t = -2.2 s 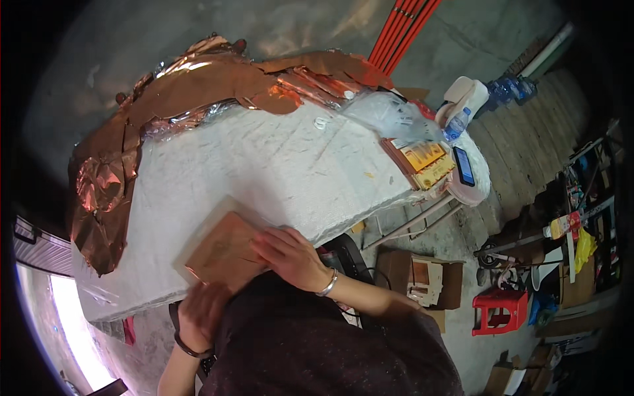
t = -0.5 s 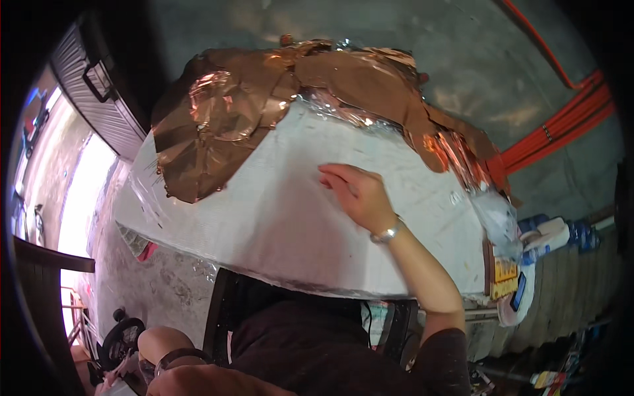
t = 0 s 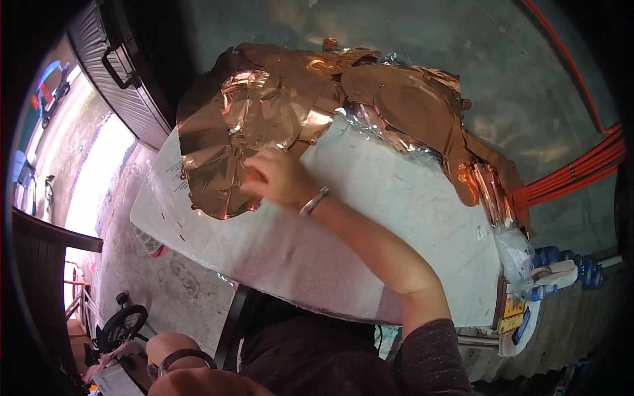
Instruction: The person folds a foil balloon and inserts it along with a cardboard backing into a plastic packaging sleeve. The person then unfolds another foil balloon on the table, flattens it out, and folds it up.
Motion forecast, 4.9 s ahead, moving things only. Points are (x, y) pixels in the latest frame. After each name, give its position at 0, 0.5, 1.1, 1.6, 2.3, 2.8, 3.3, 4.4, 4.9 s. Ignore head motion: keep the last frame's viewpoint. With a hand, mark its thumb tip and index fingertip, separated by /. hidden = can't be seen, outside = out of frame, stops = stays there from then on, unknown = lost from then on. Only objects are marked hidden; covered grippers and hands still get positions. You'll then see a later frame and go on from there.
copper letter A foil balloon: (248, 129) (248, 133) (237, 136) (236, 133) (237, 134) (242, 132) (242, 133) (313, 232) (367, 255)
right hand: (250, 181)/(253, 169) (234, 200)/(238, 195) (241, 223)/(233, 198) (234, 202)/(234, 198) (243, 176)/(247, 177) (244, 188)/(247, 183) (244, 188)/(245, 182) (365, 282)/(351, 278) (399, 263)/(409, 235)

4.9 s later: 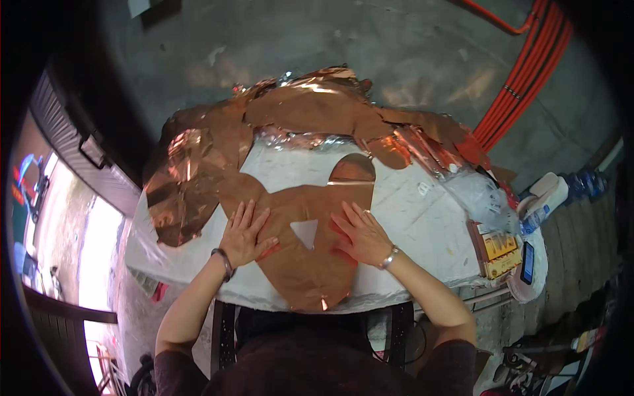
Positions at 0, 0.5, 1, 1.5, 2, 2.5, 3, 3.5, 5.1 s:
copper letter A foil balloon: (303, 243) (309, 232) (309, 221) (309, 221) (309, 221) (309, 221) (309, 221) (309, 221) (270, 207)
copper shaped foil balloon: (307, 109) (307, 109) (303, 106) (304, 105) (304, 105) (308, 99) (306, 102) (312, 102) (319, 210)
left hand: (272, 241)/(264, 209) (278, 240)/(275, 203) (284, 184)/(285, 164) (303, 113)/(293, 118) (290, 102)/(292, 119) (299, 104)/(292, 98) (301, 96)/(304, 112) (301, 95)/(301, 104) (278, 231)/(281, 211)
right hand: (336, 241)/(336, 213) (331, 162)/(333, 147) (307, 124)/(312, 125) (307, 118)/(312, 126) (314, 115)/(315, 120) (326, 101)/(339, 81) (323, 117)/(328, 95) (330, 126)/(329, 110) (340, 234)/(325, 227)

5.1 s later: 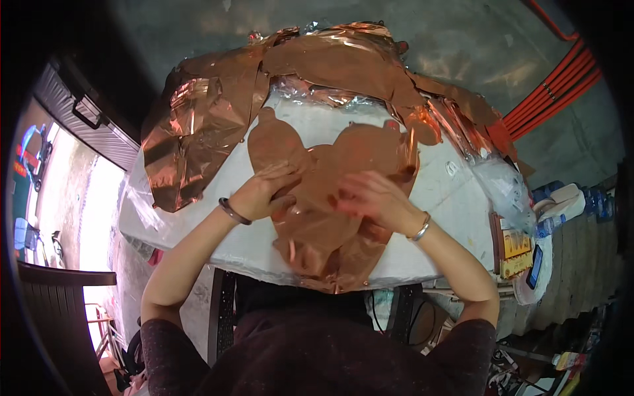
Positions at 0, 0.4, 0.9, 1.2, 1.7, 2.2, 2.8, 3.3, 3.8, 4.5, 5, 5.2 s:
copper shaped foil balloon: (342, 183) (341, 223) (341, 221) (342, 218) (350, 213) (356, 209) (355, 217) (356, 216) (354, 217) (353, 210) stops
left hand: (291, 201)/(297, 178) (291, 215)/(299, 191) (291, 215)/(299, 191) (293, 215)/(300, 191) (293, 217)/(300, 192) (293, 216)/(301, 190) (311, 230)/(318, 193) (311, 232)/(319, 197) unknown
right hand: (360, 212)/(345, 202) (369, 248)/(354, 237) (369, 251)/(350, 241) (366, 248)/(346, 243) (366, 241)/(350, 234) (370, 232)/(352, 230) (363, 245)/(347, 239) (363, 244)/(347, 236) (364, 244)/(346, 237) (379, 235)/(364, 224) unknown

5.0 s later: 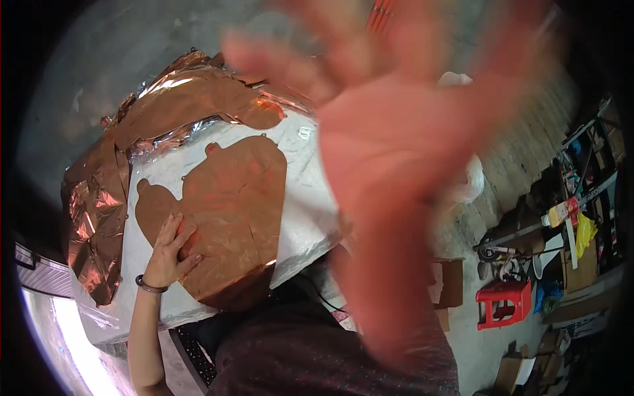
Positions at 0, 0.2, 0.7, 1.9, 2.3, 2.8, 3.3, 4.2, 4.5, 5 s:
copper rounded foil balloon: (303, 73) (303, 73) (303, 73) (306, 74) (303, 73) (298, 73) (304, 72) (287, 78) (272, 115) (235, 150)
left hand: (196, 262)/(190, 231) (198, 259)/(194, 227) (199, 261)/(192, 229) (207, 264)/(198, 234) (208, 268)/(199, 236) (208, 269)/(199, 237) (208, 270)/(199, 240) (210, 263)/(200, 229) stops
right hand: (281, 193)/outside (346, 191)/(435, 16) (430, 81)/outside (306, 91)/(308, 84) (302, 75)/(304, 78) (305, 70)/(310, 70) (314, 45)/(321, 50) (307, 84)/(292, 77) (291, 110)/(275, 104) (267, 133)/(258, 123)

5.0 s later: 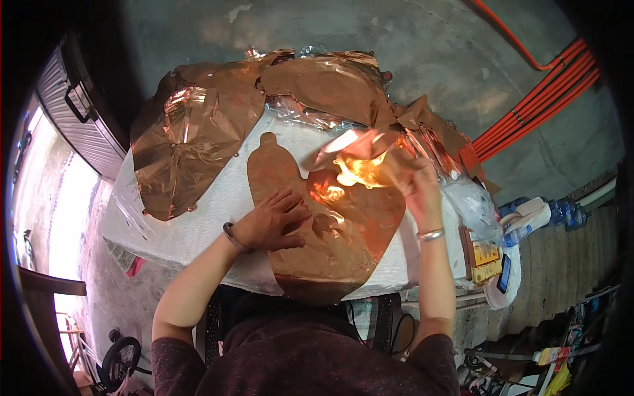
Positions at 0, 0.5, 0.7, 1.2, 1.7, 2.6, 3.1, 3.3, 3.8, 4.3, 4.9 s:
copper rounded foil balloon: (365, 163) (352, 198) (343, 213) (337, 220) (371, 189) (345, 238) (341, 233) stops
right hand: (414, 175)/(412, 162) (386, 202)/(383, 201) (403, 182)/(397, 181) (395, 206)/(380, 203) (405, 178)/(403, 180) (345, 283)/(340, 278) (335, 276)/(335, 278) (333, 276)/(335, 277) (333, 276)/(337, 279) (338, 277)/(339, 279) (339, 275)/(340, 280)

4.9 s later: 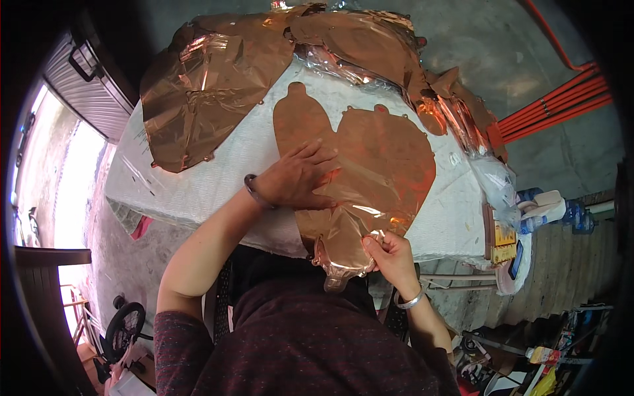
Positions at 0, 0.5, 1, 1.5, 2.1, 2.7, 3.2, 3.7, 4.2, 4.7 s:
copper letter A foil balloon: (303, 126) (303, 126) (303, 126) (303, 126) (303, 122) (303, 112) stops
copper rounded foil balloon: (371, 191) (372, 191) (371, 188) (369, 186) (371, 185) (366, 176) stops
left hand: (329, 205)/(337, 165) (330, 205)/(340, 166) (326, 203)/(335, 166) (327, 199)/(338, 162) (328, 188)/(331, 152) (328, 174)/(332, 135) (330, 180)/(333, 140) (328, 184)/(333, 147) stops
right hand: (366, 239)/(365, 244) (369, 243)/(368, 251) (407, 251)/(405, 240) (400, 250)/(405, 238) (405, 251)/(409, 239) (365, 237)/(374, 211) (374, 235)/(381, 212) (380, 230)/(387, 206) (378, 178)/(388, 153) unknown

